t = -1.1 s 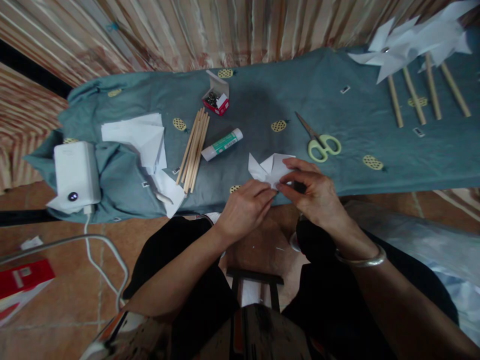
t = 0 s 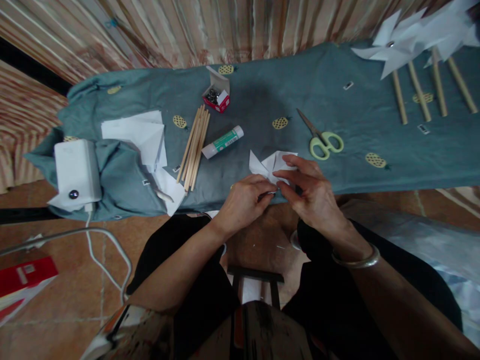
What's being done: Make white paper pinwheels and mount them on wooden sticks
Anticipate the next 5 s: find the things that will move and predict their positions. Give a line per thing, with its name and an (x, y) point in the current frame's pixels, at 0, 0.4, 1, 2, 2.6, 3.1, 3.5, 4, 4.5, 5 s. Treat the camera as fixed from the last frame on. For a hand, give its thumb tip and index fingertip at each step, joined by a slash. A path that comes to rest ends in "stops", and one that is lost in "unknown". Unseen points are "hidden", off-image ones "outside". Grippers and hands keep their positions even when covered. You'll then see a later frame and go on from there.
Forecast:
left hand: (271, 194)/(279, 194) (271, 193)/(279, 195) (271, 194)/(278, 195) (258, 182)/(264, 181) (275, 194)/(274, 189) (269, 195)/(269, 193) (269, 196)/(268, 193) (271, 198)/(274, 191) (271, 200)/(277, 195) (273, 198)/(278, 194)
right hand: (283, 183)/(272, 176) (283, 183)/(267, 177) (280, 188)/(263, 180) (294, 169)/(287, 156) (295, 174)/(295, 164) (302, 182)/(287, 181) (298, 187)/(287, 184) (285, 183)/(280, 183) (280, 181)/(278, 180) (280, 181)/(278, 184)

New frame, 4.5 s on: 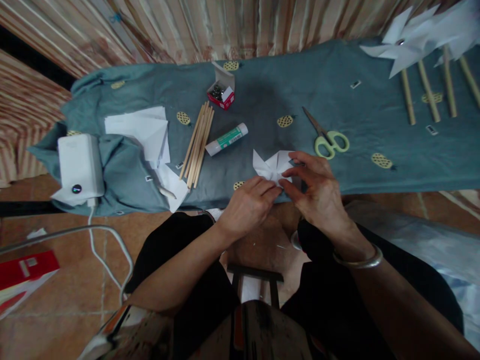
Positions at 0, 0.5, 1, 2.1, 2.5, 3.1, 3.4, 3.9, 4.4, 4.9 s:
right hand: (284, 179)/(282, 179) (284, 180)/(282, 183) (284, 180)/(278, 182) (283, 180)/(285, 184) (284, 180)/(285, 184) (284, 180)/(284, 185) (284, 180)/(282, 185) (284, 184)/(268, 174) (286, 187)/(268, 178) (290, 183)/(277, 169)

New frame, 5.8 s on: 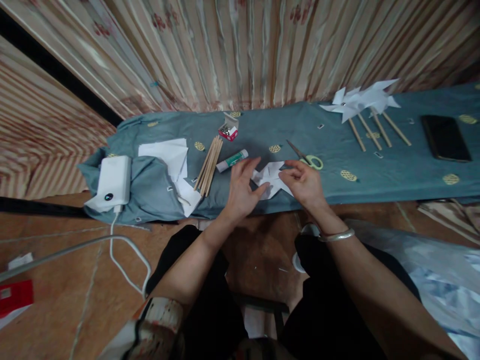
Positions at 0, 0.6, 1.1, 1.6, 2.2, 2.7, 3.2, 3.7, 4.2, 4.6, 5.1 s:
white paper pinwheel: (271, 177) (267, 171) (255, 163) (186, 133) (189, 132) (197, 132) (217, 138) (260, 148) (273, 155) (278, 160) (275, 162)
metal thumbtack: hidden hidden hidden hidden hidden hidden (256, 152) (277, 161) (283, 161) (281, 165) (281, 166)
left hand: (270, 185)/(262, 163) (272, 173)/(266, 172) (258, 163)/(254, 163) (188, 132)/(186, 135) (191, 131)/(189, 134) (199, 131)/(196, 133) (219, 138)/(217, 138) (260, 151)/(258, 152) (278, 158)/(272, 163) (283, 164)/(279, 168) (282, 166)/(277, 166)
right hand: (278, 174)/(281, 165) (276, 164)/(281, 155) (285, 155)/(286, 150) (241, 133)/(236, 133) (227, 128)/(226, 127) (225, 126)/(223, 128) (261, 144)/(264, 150) (281, 156)/(282, 157) (287, 167)/(282, 165) (282, 168)/(283, 169) (283, 169)/(284, 169)

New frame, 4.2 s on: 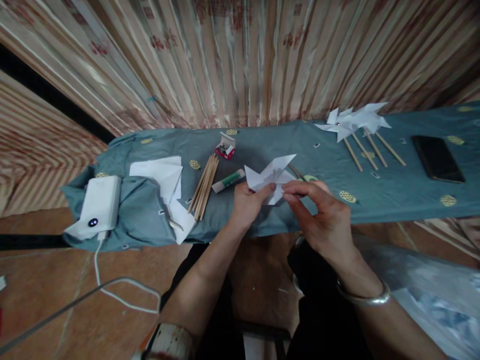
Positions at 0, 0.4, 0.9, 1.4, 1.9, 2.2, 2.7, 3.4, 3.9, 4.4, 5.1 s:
white paper pinwheel: (272, 180) (277, 186) (275, 189) (276, 190) (276, 191) (276, 191) (276, 191) (276, 192) (273, 193) (275, 200) (272, 198)
left hand: (277, 184)/(271, 187) (283, 191)/(279, 193) (281, 194)/(277, 192) (284, 194)/(277, 193) (282, 194)/(277, 195) (283, 195)/(277, 195) (282, 195)/(276, 196) (286, 198)/(278, 200) (280, 196)/(272, 199) (280, 205)/(273, 207) (273, 197)/(270, 198)
right hand: (288, 197)/(283, 194) (282, 197)/(283, 197) (283, 197)/(284, 196) (284, 197)/(284, 196) (283, 197)/(284, 197) (283, 198)/(284, 197) (283, 198)/(283, 197) (282, 197)/(284, 196) (280, 195)/(289, 175) (276, 207)/(278, 199) (269, 200)/(276, 195)

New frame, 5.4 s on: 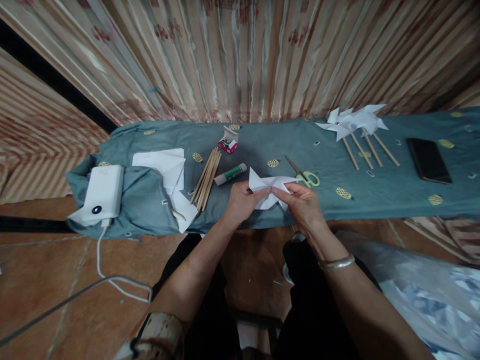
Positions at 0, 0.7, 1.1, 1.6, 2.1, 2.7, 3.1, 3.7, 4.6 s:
white paper pinwheel: (271, 190) (270, 191) (270, 189) (269, 188) (274, 186) (270, 188) (269, 188) (289, 195) (266, 222)
wooden stick: hidden hidden hidden hidden hidden (209, 191) (207, 194) (245, 220) (262, 234)
left hand: (274, 189)/(269, 191) (271, 191)/(266, 194) (271, 189)/(267, 188) (274, 187)/(269, 188) (206, 173)/(210, 171) (209, 177)/(209, 177) (211, 177)/(209, 180) (254, 211)/(249, 214) (266, 228)/(267, 233)
right hand: (269, 192)/(275, 188) (269, 190)/(272, 189) (268, 190)/(272, 187) (268, 189)/(268, 188) (275, 189)/(275, 185) (273, 189)/(271, 187) (270, 189)/(270, 188) (289, 198)/(291, 197) (281, 224)/(270, 217)

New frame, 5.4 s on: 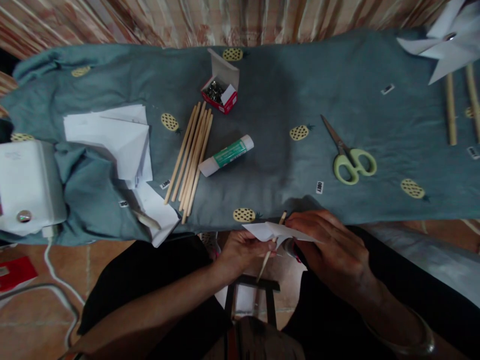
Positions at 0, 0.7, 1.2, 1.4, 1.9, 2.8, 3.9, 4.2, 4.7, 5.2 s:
white paper pinwheel: (277, 234) (276, 232) (277, 233) (277, 234) (280, 225) (281, 219) stops
wooden stick: (271, 249) (270, 248) (269, 250) (269, 250) (269, 254) (274, 278) (281, 282) (292, 288) (266, 281) (270, 275)
left hand: (280, 246)/(276, 240) (281, 248)/(275, 240) (279, 247)/(276, 243) (279, 248)/(276, 243) (282, 253)/(277, 246) (290, 272)/(282, 252) (298, 265)/(284, 255) (302, 269)/(288, 255) (291, 269)/(277, 256) (293, 263)/(280, 256)
right hand: (301, 233)/(284, 226) (301, 232)/(282, 224) (299, 232)/(284, 225) (299, 231)/(284, 224) (292, 224)/(285, 226) (283, 221)/(281, 216) (280, 220)/(291, 221) (276, 221)/(288, 219) (273, 226)/(291, 222) (279, 226)/(288, 224)

